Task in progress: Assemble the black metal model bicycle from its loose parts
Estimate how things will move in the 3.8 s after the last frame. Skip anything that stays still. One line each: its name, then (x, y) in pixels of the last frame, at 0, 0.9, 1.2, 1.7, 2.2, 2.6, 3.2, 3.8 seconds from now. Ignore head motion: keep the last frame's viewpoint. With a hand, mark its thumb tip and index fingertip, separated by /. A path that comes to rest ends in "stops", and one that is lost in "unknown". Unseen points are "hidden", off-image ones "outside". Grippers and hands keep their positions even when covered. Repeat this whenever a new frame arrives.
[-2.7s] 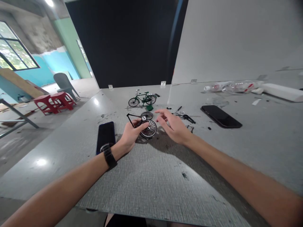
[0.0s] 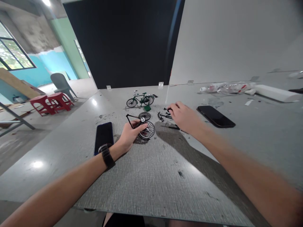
black chain guard: (170, 110) (158, 122) (153, 125) (150, 124) (149, 126) stops
left hand: (148, 124)/(146, 124) (149, 125)/(147, 123) (148, 125)/(147, 123) (149, 123)/(147, 124) (147, 121)/(149, 125) (151, 127)/(151, 126) (152, 129)/(150, 126) (151, 129)/(151, 126)
right hand: (172, 111)/(168, 110) (153, 121)/(147, 118) (149, 123)/(147, 119) (150, 123)/(147, 116) (149, 123)/(147, 117) (149, 123)/(146, 118) stops

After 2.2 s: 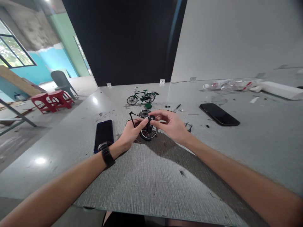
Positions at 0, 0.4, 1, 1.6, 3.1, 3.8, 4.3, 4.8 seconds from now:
black model bicycle frame with rear wheel: (144, 125) (144, 126) (145, 126) (145, 126) (142, 124) (144, 126) (153, 138) (153, 137)
black chain guard: (150, 124) (150, 123) (150, 122) (148, 122) (143, 117) (146, 125) hidden hidden
left hand: (148, 119)/(150, 123) (153, 124)/(152, 124) (153, 127)/(151, 123) (152, 127)/(152, 124) (147, 120)/(145, 119) (151, 129)/(152, 123) (150, 137)/(158, 137) (154, 139)/(156, 139)
right hand: (150, 121)/(148, 115) (151, 121)/(147, 116) (150, 122)/(147, 117) (152, 122)/(145, 117) (151, 121)/(146, 117) (156, 121)/(152, 120) (163, 120)/(163, 120) (164, 121)/(166, 123)

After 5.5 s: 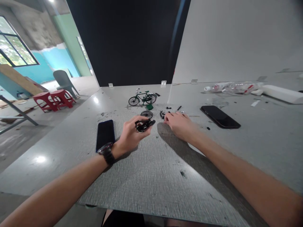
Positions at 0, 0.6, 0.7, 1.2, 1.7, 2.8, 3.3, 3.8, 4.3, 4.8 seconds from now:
black model bicycle frame with rear wheel: (144, 125) (140, 120) (140, 121) (142, 122) (143, 122) stops
black chain guard: (146, 124) (141, 116) (141, 116) (142, 117) (143, 117) stops
small black screwdriver: hidden (167, 135) (165, 136) (162, 137) (160, 137) (159, 136) (162, 137) stops
left hand: (152, 127)/(151, 121) (147, 119)/(143, 119) (147, 119)/(144, 118) (148, 121)/(144, 119) (149, 120)/(144, 119) (149, 121)/(145, 120) stops
right hand: (169, 121)/(167, 123) (161, 122)/(160, 125) (160, 122)/(159, 124) (159, 125)/(158, 125) (157, 127)/(158, 129) (156, 134)/(158, 135) (169, 118)/(169, 120) (176, 118)/(170, 118) (178, 109)/(184, 112) (176, 113)/(171, 113)

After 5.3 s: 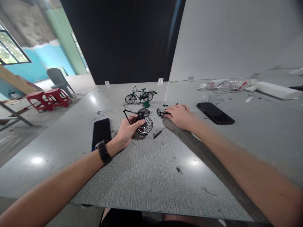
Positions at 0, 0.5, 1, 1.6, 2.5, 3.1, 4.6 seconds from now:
black model bicycle frame with rear wheel: (141, 121) (141, 121) (142, 123) (142, 123) (143, 124) (144, 126) (145, 127)
black chain guard: (141, 116) (142, 116) (143, 118) (143, 118) (145, 120) (145, 123) hidden
small pedal crank: hidden (160, 114) (150, 115) (148, 119) (147, 118) (146, 120) hidden
left hand: (147, 120)/(141, 118) (146, 121)/(143, 118) (147, 122)/(144, 119) (148, 123)/(147, 121) (149, 124)/(149, 122) (151, 126)/(150, 123) (152, 127)/(151, 126)
right hand: (165, 114)/(164, 114) (161, 113)/(154, 113) (153, 118)/(147, 113) (150, 118)/(150, 117) (150, 118)/(148, 116) (148, 119)/(150, 120) (149, 122)/(142, 123)

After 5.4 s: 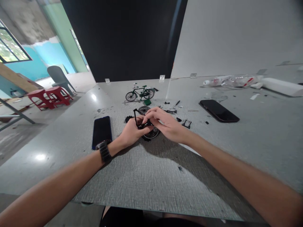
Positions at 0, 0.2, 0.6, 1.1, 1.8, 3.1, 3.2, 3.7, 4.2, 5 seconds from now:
right hand: (151, 118)/(144, 123) (151, 118)/(145, 118) (150, 117)/(149, 116) (150, 116)/(147, 114) (154, 119)/(146, 125) (150, 116)/(154, 116) (149, 115)/(154, 116) (149, 116)/(155, 117) (149, 115)/(157, 120) (151, 115)/(149, 113)

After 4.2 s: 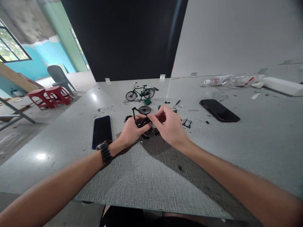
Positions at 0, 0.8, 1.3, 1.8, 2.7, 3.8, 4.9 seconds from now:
right hand: (149, 114)/(157, 120) (151, 114)/(149, 113) (153, 115)/(148, 113) (184, 102)/(177, 99) (179, 106)/(177, 108) (177, 108)/(169, 108) (178, 109)/(167, 110)

